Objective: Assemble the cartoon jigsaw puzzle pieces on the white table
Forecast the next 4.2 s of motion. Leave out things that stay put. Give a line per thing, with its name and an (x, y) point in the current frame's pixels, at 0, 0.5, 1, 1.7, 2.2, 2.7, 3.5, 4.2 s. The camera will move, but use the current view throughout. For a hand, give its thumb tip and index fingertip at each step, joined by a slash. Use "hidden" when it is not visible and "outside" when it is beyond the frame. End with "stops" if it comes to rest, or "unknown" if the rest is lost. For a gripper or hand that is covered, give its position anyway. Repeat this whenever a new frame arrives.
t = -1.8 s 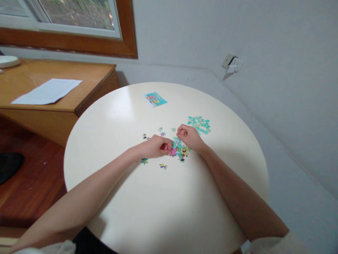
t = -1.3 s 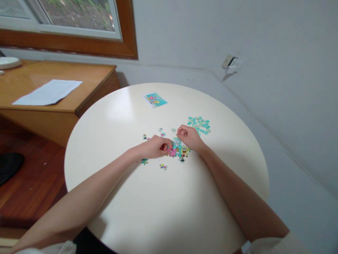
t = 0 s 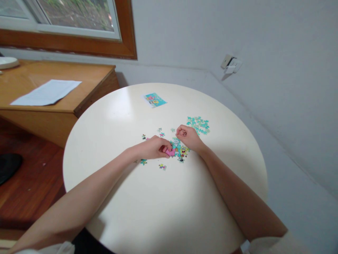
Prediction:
left hand: (170, 157)/(168, 156) (169, 157)/(168, 156) (171, 154)/(168, 155) (168, 153)/(168, 155) (171, 155)/(164, 157) (168, 151)/(164, 153) (163, 148)/(163, 151) (156, 129)/(155, 132)

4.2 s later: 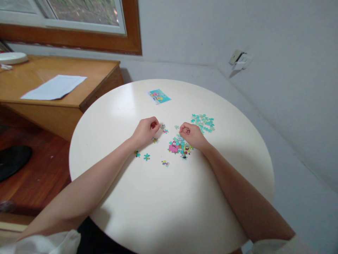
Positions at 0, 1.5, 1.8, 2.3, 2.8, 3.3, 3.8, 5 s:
left hand: (159, 125)/(158, 129) (162, 134)/(163, 136) (162, 134)/(164, 136) (160, 129)/(163, 129) (160, 130)/(166, 128) (158, 128)/(161, 130) (155, 143)/(156, 138) (156, 141)/(157, 139)
right hand: (181, 134)/(181, 134) (182, 133)/(181, 133) (182, 133)/(181, 133) (181, 132)/(182, 132) (193, 124)/(194, 124) (196, 123)/(196, 122) (195, 123)/(194, 123) (192, 123)/(193, 124)

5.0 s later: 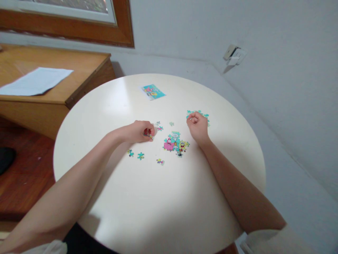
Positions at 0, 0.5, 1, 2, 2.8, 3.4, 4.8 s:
yellow-green jigsaw piece: (151, 137) (151, 137) (152, 137) (154, 138) (156, 135) (157, 134) (158, 133)
left hand: (151, 140)/(152, 137) (151, 140)/(153, 137) (149, 139)/(154, 139) (150, 140)/(156, 138) (154, 137)/(158, 136) (156, 135)/(157, 136) (159, 135)/(157, 137)
right hand: (187, 120)/(189, 120) (188, 121)/(189, 120) (188, 122)/(188, 121) (183, 127)/(181, 126) stops

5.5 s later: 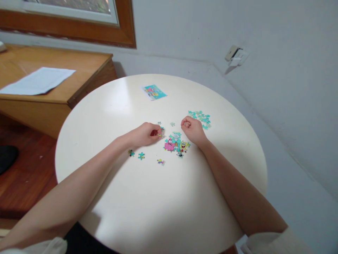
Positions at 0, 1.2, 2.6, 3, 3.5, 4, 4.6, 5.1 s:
left hand: (162, 138)/(158, 141) (165, 141)/(158, 144) (170, 144)/(162, 150) (170, 145)/(163, 150) (169, 143)/(161, 147) (170, 143)/(166, 151) (171, 144)/(164, 152) (166, 144)/(172, 142)
right hand: (184, 127)/(182, 127) (183, 127)/(181, 127) (183, 127)/(181, 127) (189, 122)/(187, 122) (190, 127)/(188, 126) (174, 150)/(172, 147) (173, 153)/(170, 151) (172, 156)/(170, 156)

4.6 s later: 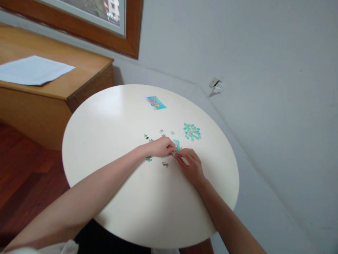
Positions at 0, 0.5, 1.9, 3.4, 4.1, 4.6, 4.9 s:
left hand: (174, 150)/(168, 156) (168, 149)/(173, 148) stops
right hand: (176, 156)/(174, 155) (174, 160)/(173, 159) (180, 160)/(173, 159) (168, 166)/(164, 162) (167, 163)/(168, 160) stops

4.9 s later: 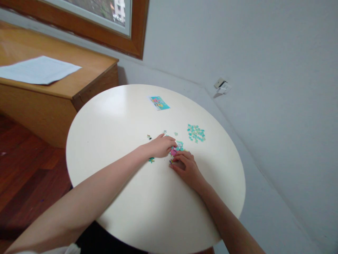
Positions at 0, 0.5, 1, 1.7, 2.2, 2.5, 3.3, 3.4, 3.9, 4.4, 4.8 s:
right hand: (171, 164)/(172, 162) (171, 164)/(174, 164) (174, 163)/(175, 165) (178, 157)/(176, 153) (176, 158)/(173, 156) (175, 158)/(174, 154) (173, 160)/(171, 155) stops

